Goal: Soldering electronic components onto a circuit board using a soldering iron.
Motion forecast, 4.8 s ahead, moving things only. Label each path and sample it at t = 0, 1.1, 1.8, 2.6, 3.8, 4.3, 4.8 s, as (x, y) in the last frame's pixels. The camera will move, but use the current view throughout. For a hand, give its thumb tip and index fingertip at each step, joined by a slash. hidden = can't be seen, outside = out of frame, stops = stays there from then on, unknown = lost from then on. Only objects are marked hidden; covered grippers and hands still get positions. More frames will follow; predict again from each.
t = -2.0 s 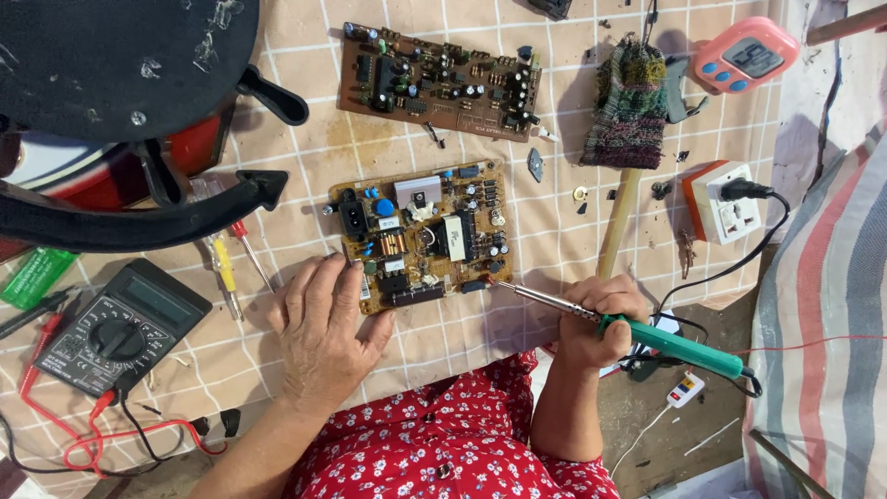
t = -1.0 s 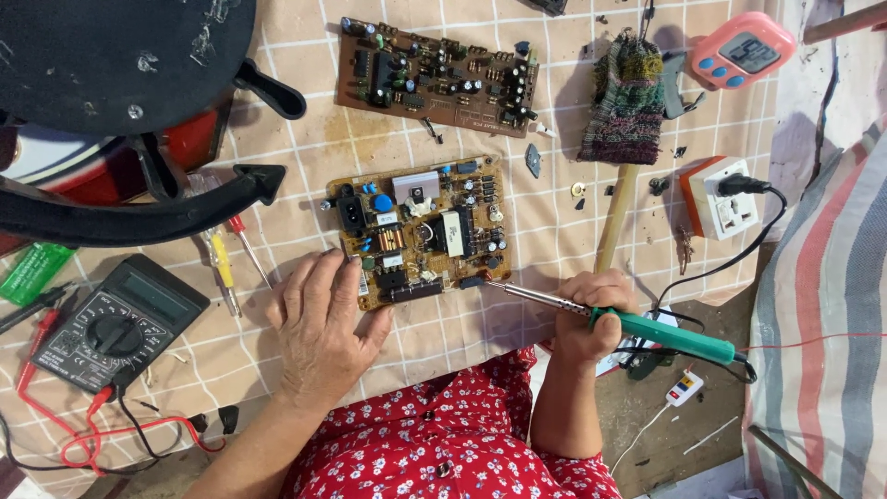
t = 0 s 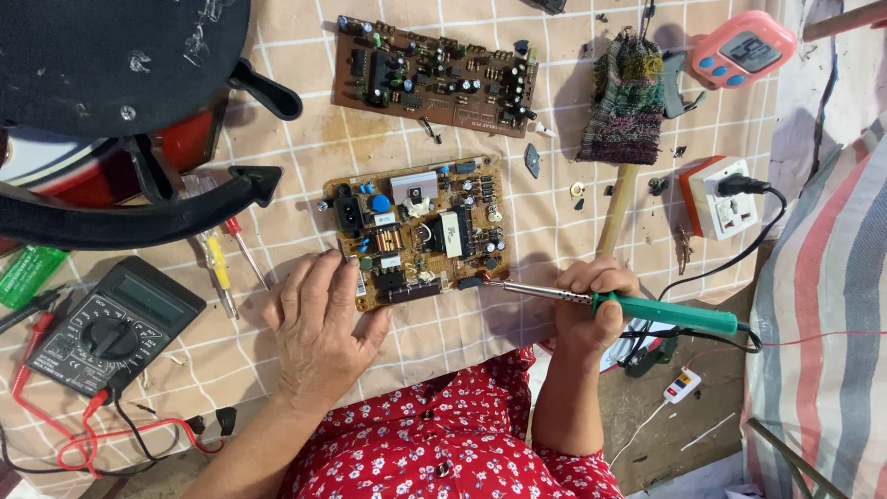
green-handled soldering iron: (611, 302) (611, 300) (611, 303) (564, 319) stops
right hand: (617, 305)/(602, 291) (613, 308)/(624, 284) (616, 311)/(615, 295) (559, 327)/(564, 311) stops

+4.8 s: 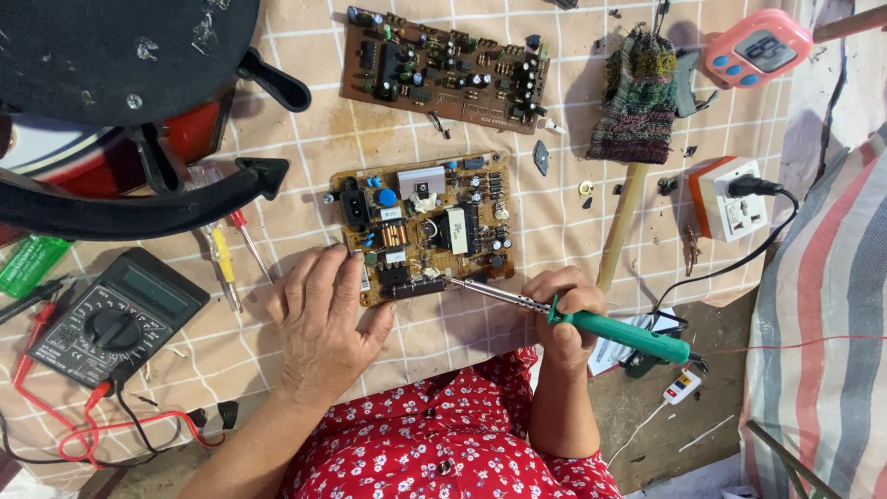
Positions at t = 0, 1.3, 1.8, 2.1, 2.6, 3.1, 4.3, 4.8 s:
green-handled soldering iron: (570, 316) (580, 318) (582, 312) stops
right hand: (564, 327)/(567, 310) (576, 329)/(581, 311) (577, 327)/(586, 307) (581, 323)/(583, 302) (583, 322)/(585, 302) (587, 318)/(585, 299) (589, 320)/(579, 291) (591, 321)/(580, 290)

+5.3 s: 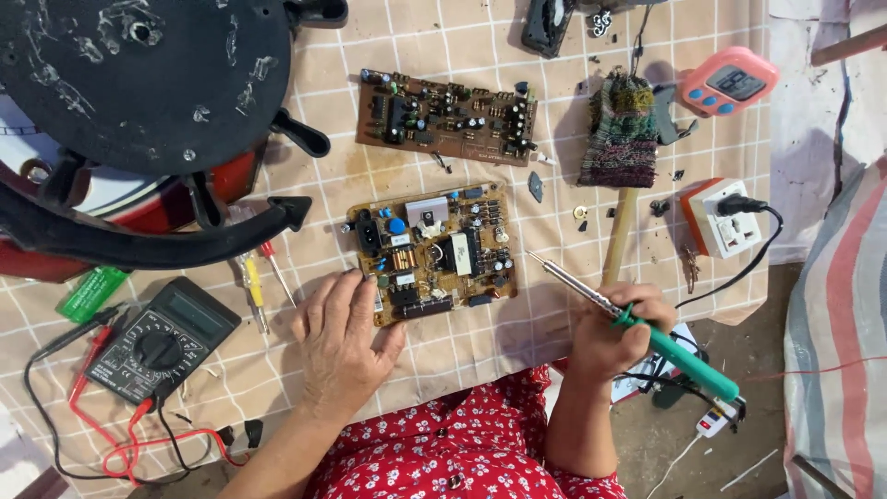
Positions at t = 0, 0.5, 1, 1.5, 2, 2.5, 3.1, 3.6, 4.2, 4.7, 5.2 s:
green-handled soldering iron: (633, 323) (616, 313) (616, 311) (613, 314) (614, 314) (616, 310) (615, 307) (616, 301) (618, 298) (618, 321) (650, 282)
right hand: (644, 324)/(636, 313) (619, 314)/(613, 302) (618, 313)/(612, 299) (613, 315)/(610, 303) (614, 313)/(610, 302) (615, 310)/(612, 299) (616, 308)/(612, 296) (617, 302)/(613, 289) (630, 294)/(620, 277) (623, 319)/(622, 303) (655, 272)/(643, 264)

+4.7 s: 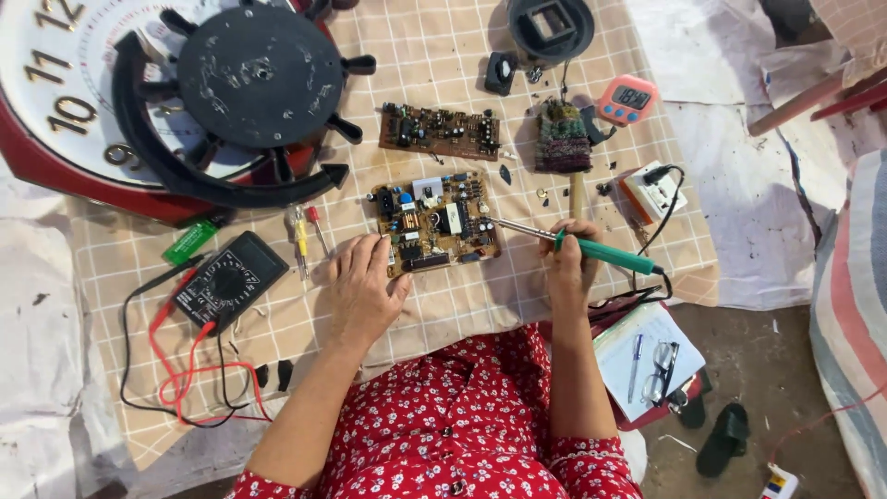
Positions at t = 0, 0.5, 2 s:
green-handled soldering iron: (571, 243) (585, 206) (582, 138)
left hand: (411, 277)/(389, 241) (412, 277)/(389, 240) (402, 222)/(386, 185)
right hand: (572, 237)/(572, 231) (584, 195)/(578, 194) (583, 142)/(583, 129)

